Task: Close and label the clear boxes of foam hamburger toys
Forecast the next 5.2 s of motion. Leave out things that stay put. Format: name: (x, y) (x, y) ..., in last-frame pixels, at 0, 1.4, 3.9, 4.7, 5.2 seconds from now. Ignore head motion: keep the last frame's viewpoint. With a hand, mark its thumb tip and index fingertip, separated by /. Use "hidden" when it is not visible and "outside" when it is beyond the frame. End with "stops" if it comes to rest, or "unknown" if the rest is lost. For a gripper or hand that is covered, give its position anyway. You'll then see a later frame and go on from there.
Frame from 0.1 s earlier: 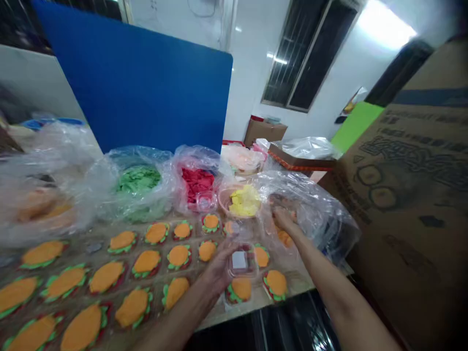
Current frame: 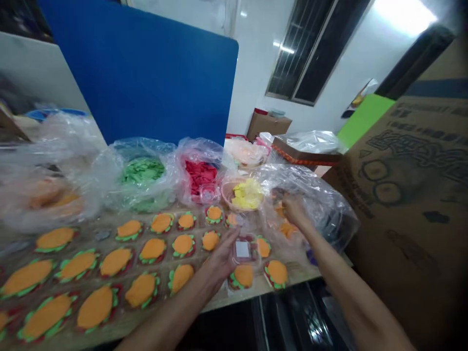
clear plastic clamshell box: (244, 250) hidden (169, 228) (112, 241) (106, 240)
yellow foam cheese slice: hidden hidden (167, 226) (112, 248) hidden
left hand: (240, 229)/(243, 229) (202, 206)/(208, 205) (155, 207)/(168, 209) (97, 221)/(113, 215) (83, 220)/(107, 218)
right hand: (287, 209)/(284, 210) (230, 198)/(230, 198) unknown

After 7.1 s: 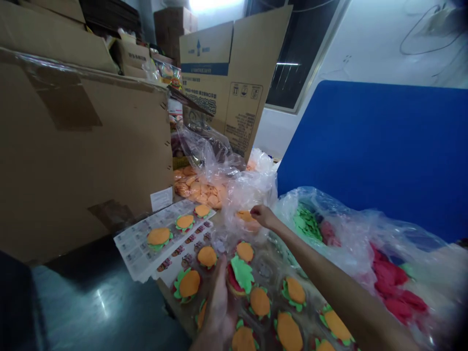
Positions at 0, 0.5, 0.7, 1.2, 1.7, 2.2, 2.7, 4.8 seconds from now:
clear plastic clamshell box: (238, 280) (242, 280) (245, 277) (280, 315) outside outside outside hidden
green foam lettuce leaf: (242, 274) (245, 275) (248, 273) (280, 319) outside outside outside hidden
orange foam top bun: hidden hidden (257, 210) (287, 304) outside outside outside hidden
left hand: (231, 257)/(237, 253) (232, 256)/(244, 255) (236, 252)/(246, 253) (263, 278)/(279, 283) unknown
right hand: (252, 215)/(250, 216) (255, 207)/(256, 204) (258, 202)/(259, 201) (305, 308)/(298, 300) outside unknown

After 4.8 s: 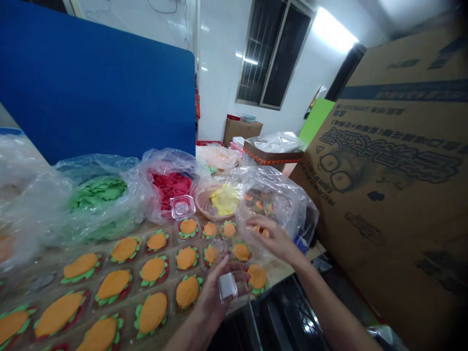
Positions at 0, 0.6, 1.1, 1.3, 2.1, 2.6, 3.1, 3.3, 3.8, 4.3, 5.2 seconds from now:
clear plastic clamshell box: (230, 286) (218, 274) (205, 265) (208, 265) (152, 264) (149, 259) (137, 248) (125, 255) (118, 255) (122, 253) (51, 282)
orange foam bottom bun: hidden hidden (256, 210) (230, 238) (150, 263) (148, 257) (136, 257) hidden hidden hidden hidden
yellow foam cheese slice: hidden hidden hidden hidden hidden hidden (121, 245) (123, 252) (116, 254) (120, 253) hidden
left hand: (232, 255)/(234, 250) (212, 245)/(225, 247) (193, 237)/(209, 242) (194, 235)/(211, 239) (141, 237)/(161, 236) (141, 232)/(160, 230) (118, 230)/(137, 227) (109, 234)/(128, 226) (102, 235)/(121, 231) (107, 233)/(127, 229) (8, 267)/(39, 250)

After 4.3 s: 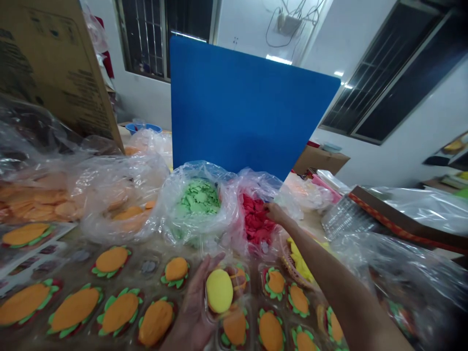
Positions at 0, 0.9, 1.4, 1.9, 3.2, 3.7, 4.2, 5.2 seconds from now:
clear plastic clamshell box: (221, 292) (177, 310) (153, 308) (146, 286) (103, 295) (74, 300) (65, 287) (72, 286)
red foam tomato slice: hidden (174, 307) (154, 302) (145, 284) hidden hidden (85, 282) (93, 278)
green foam lettuce leaf: hidden hidden hidden hidden (80, 300) (73, 299) (67, 282) (73, 283)
left hand: (214, 259)/(223, 256) (154, 267)/(176, 263) (133, 268)/(161, 268) (124, 254)/(151, 252) (73, 269)/(109, 262) (61, 269)/(84, 265) (27, 266)/(75, 255) (42, 266)/(81, 257)
right hand: (262, 213)/(262, 213) (179, 283)/(171, 293) (203, 204)/(201, 205) (191, 189)/(192, 189) (92, 289)/(81, 284) (68, 296)/(49, 293) (80, 257)/(69, 264) (136, 199)/(140, 197)

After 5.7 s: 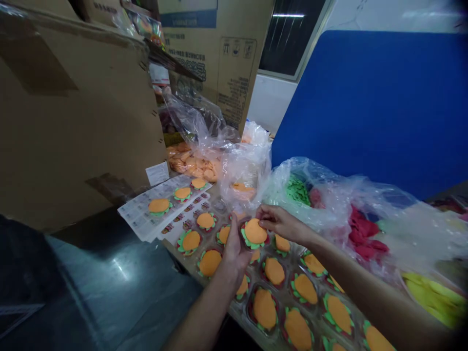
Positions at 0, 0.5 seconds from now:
clear plastic clamshell box: (254, 235) (254, 257)
green foam lettuce leaf: (254, 243) (250, 262)
orange foam top bun: (255, 231) (255, 253)
left hand: (237, 213)/(251, 216) (236, 231)/(252, 228)
right hand: (260, 225)/(259, 225) (256, 254)/(249, 250)

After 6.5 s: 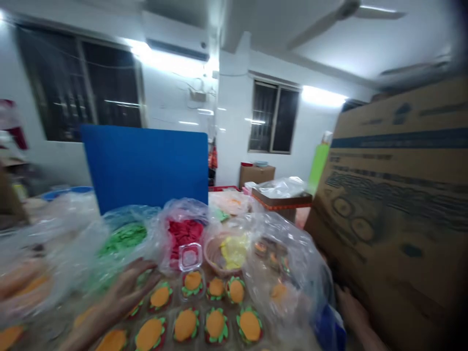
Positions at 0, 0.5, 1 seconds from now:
left hand: (159, 276)/(158, 270) outside/(268, 331) outside

